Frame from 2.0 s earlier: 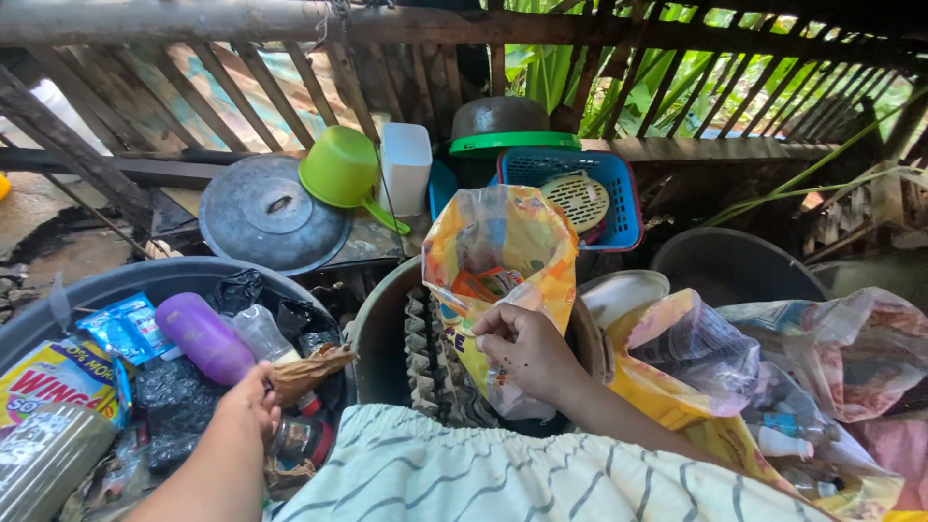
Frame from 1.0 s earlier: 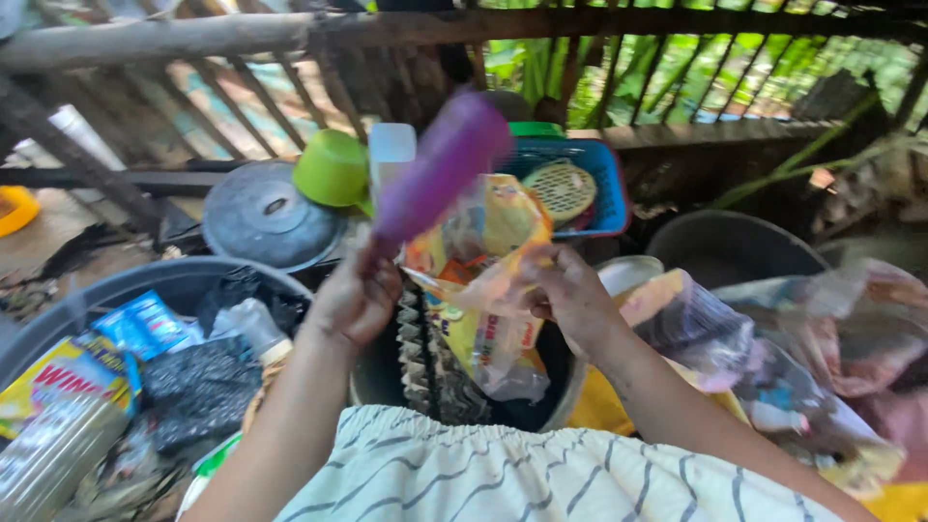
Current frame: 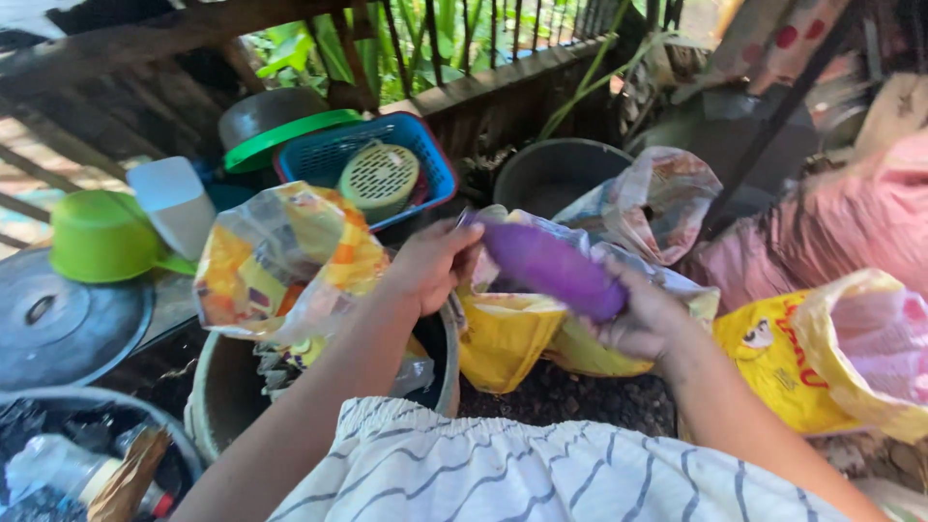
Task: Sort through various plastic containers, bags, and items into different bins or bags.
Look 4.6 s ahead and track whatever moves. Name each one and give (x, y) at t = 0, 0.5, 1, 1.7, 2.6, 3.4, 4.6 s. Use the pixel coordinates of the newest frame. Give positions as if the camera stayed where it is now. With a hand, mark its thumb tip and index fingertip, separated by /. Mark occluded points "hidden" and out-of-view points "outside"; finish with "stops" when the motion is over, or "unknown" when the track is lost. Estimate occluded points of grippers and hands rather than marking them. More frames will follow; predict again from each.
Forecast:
purple plastic bottle: (551, 268) (671, 282) (626, 280) (591, 284) (600, 287) stops
clear bottle with red cap: (75, 473) (75, 473) (75, 473) (75, 473) (75, 473) (122, 468) outside
yellow sack with pale purple lining: (515, 312) (515, 312) (523, 281) (511, 276) stops
orange and yellow printed rice bag: (290, 268) (290, 268) (290, 268) (290, 268) (311, 287) (284, 272) (284, 272)
left hand: (476, 230)/(473, 236) (551, 282)/(547, 265) (506, 286)/(505, 275) (408, 265)/(410, 254) (263, 234)/(269, 217) (136, 416)/(138, 415) (80, 380)/(53, 369)
right hand: (610, 257)/(587, 271) (709, 280)/(700, 283) (623, 276)/(676, 264) (581, 281)/(610, 252) (297, 250)/(287, 196) (251, 398)/(245, 389) (266, 407)/(268, 396)

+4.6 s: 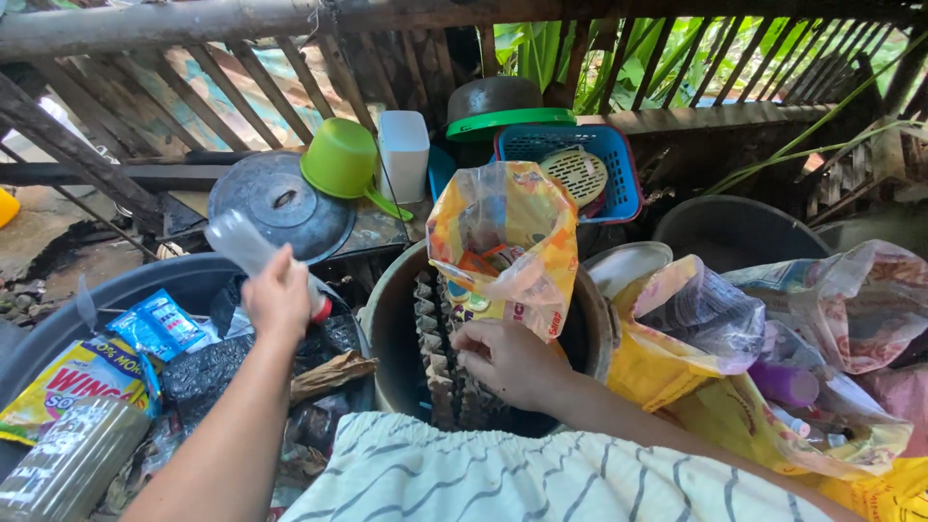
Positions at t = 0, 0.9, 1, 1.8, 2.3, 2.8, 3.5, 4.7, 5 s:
clear bottle with red cap: (261, 258) (557, 261) (573, 223) (739, 360) (801, 429) (847, 408) (764, 371) (810, 374) (810, 374)
yellow sack with pale purple lining: (682, 329) (682, 329) (682, 329) (682, 329) (682, 329) (709, 346) (699, 336) (682, 324) (682, 324)
left hand: (303, 266)/(288, 250) (573, 284)/(559, 243) (584, 275)/(568, 219) (731, 366)/(740, 312) (781, 434)/(786, 378) (760, 388)/(763, 371) (682, 335)/(683, 323) (533, 249)/(534, 220) (429, 269)/(408, 238)
right hand: (461, 359)/(461, 350) (582, 292)/(552, 301) (597, 289)/(573, 282) (774, 364)/(736, 368) (922, 464)/(906, 452) (908, 419)/(897, 419) (770, 395)/(779, 374) (624, 250)/(650, 196) (508, 328)/(491, 278)

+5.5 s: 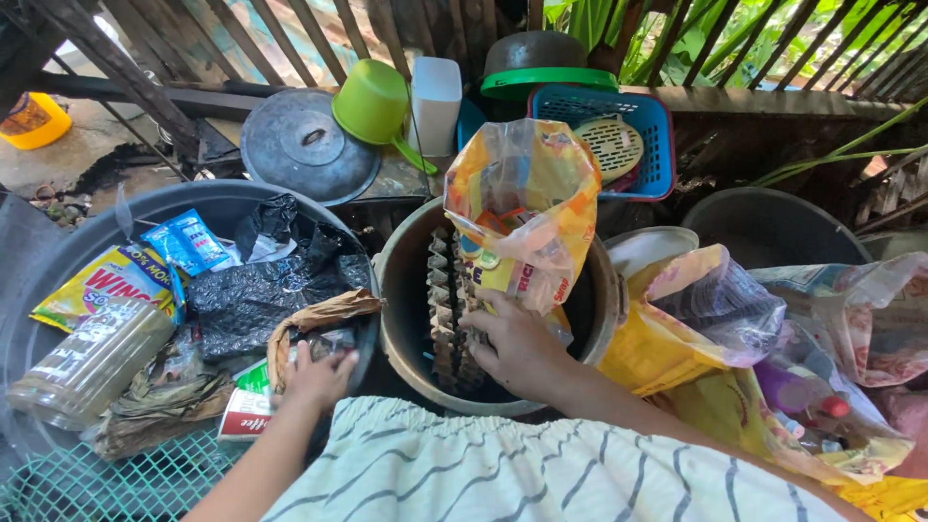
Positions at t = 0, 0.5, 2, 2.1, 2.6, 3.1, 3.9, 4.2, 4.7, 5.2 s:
small glass jar with red lid: (331, 352) (331, 352) (279, 250) (275, 215) (322, 145) (488, 291) (713, 329) (734, 361) (784, 275) (739, 293)
dried brown leaf strip: (312, 316) (317, 314) (319, 291) stops
left hand: (357, 349)/(338, 333) (286, 357)/(285, 346) (312, 252)/(306, 242) (308, 221)/(302, 202) (350, 178)/(346, 118) (494, 331)/(496, 259) (722, 363)/(742, 297) (735, 391)/(741, 333) (742, 269)/(698, 253) (694, 301)/(660, 281)
right hand: (474, 351)/(465, 325) (438, 350)/(429, 326) (417, 323)/(417, 308) (423, 306)/(419, 292) (439, 263)/(433, 255) (529, 259)/(479, 269) (716, 322)/(684, 306) (718, 359)/(684, 346) (667, 366)/(663, 367) (632, 392)/(624, 377)

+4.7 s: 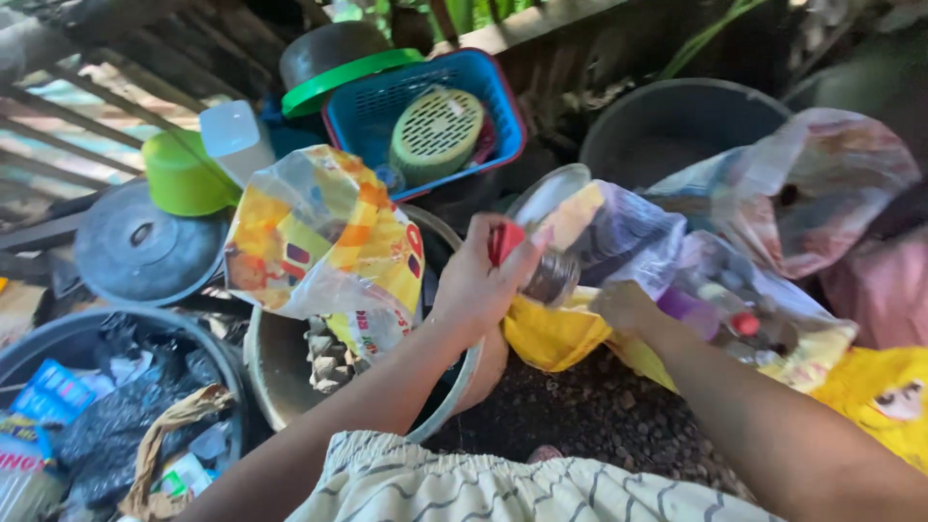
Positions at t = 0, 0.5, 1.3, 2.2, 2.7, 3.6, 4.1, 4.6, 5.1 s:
small glass jar with red lid: (534, 265) (520, 299) (558, 303) (794, 306) outside outside hidden hidden hidden
left hand: (539, 244)/(510, 231) (526, 285)/(501, 268) (564, 282)/(540, 272) (801, 321)/(775, 257) outside outside (773, 187)/(763, 110) (522, 192)/(502, 135) (464, 185)/(440, 128)
right hand: (594, 314)/(592, 314) (565, 359)/(554, 345) (581, 374)/(575, 357) (881, 311)/(807, 297) outside outside outside (733, 260)/(725, 260) (589, 258)/(585, 264)

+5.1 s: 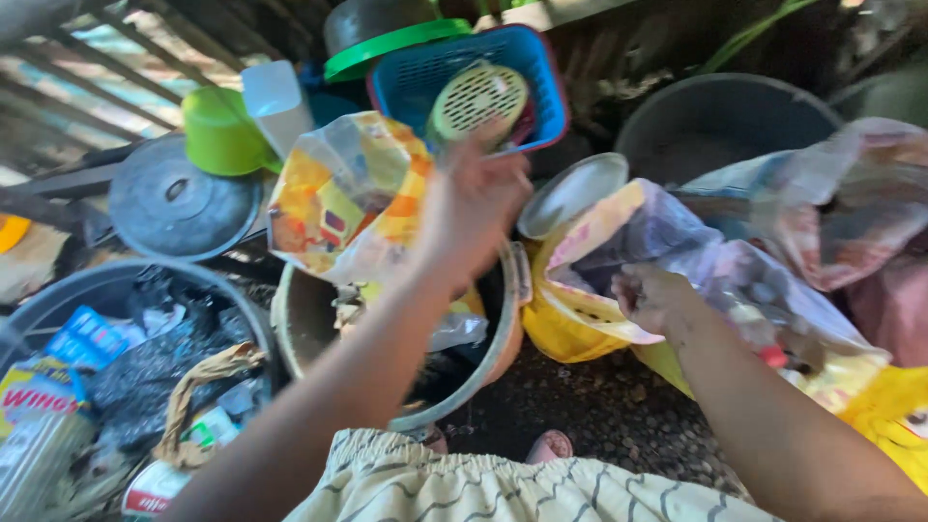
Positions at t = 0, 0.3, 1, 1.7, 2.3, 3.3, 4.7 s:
yellow sack with pale purple lining: (616, 264) (642, 263) (634, 270) (639, 269) (644, 315) (668, 315) (676, 297)
pale yellow and white sack of bottles: (776, 334) (776, 334) (776, 334) (776, 334) (754, 476) (759, 471) (917, 451)
left hand: (522, 188)/(501, 124) (566, 340)/(565, 283) (552, 319)/(555, 284) (583, 268)/(548, 257) (565, 290)/(569, 283) (578, 300)/(581, 283) (580, 307)/(578, 286)
right hand: (630, 268)/(625, 273) (592, 313)/(593, 277) (574, 342)/(579, 303) (588, 359)/(596, 306) (780, 501)/(752, 479) (733, 471)/(746, 455) (795, 351)/(808, 336)

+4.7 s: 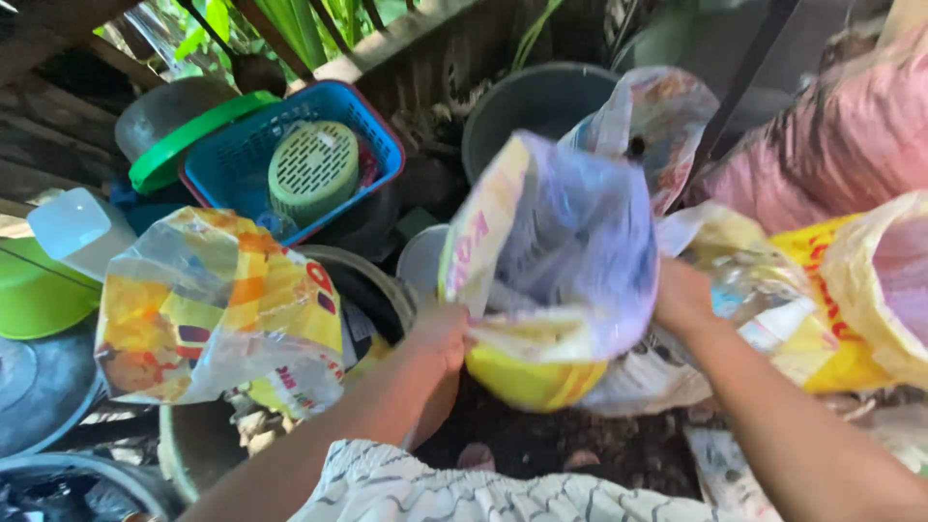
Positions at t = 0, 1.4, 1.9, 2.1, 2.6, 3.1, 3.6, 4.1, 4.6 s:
yellow sack with pale purple lining: (547, 264) (528, 225) (546, 311) (552, 305) (597, 341) (642, 362) (686, 335) (646, 299) (600, 226)
pale yellow and white sack of bottles: (710, 312) (711, 406) stops
rusty white spray can: hidden hidden hidden hidden hidden hidden hidden (611, 292) (641, 156)
left hand: (468, 307)/(461, 289) (438, 308)/(410, 265) (444, 340)/(417, 290) (424, 334)/(392, 295) (477, 343)/(438, 300) (526, 329)/(478, 302) (517, 299)/(496, 274) (515, 241)/(504, 225) (449, 184)/(452, 171)
right hand: (637, 270)/(642, 254) (685, 233)/(683, 223) (545, 268)/(535, 263) (559, 373)/(547, 360) (545, 361)/(543, 332) (519, 373)/(521, 359) (534, 356)/(533, 353) (608, 292)/(613, 300) (789, 176)/(777, 158)

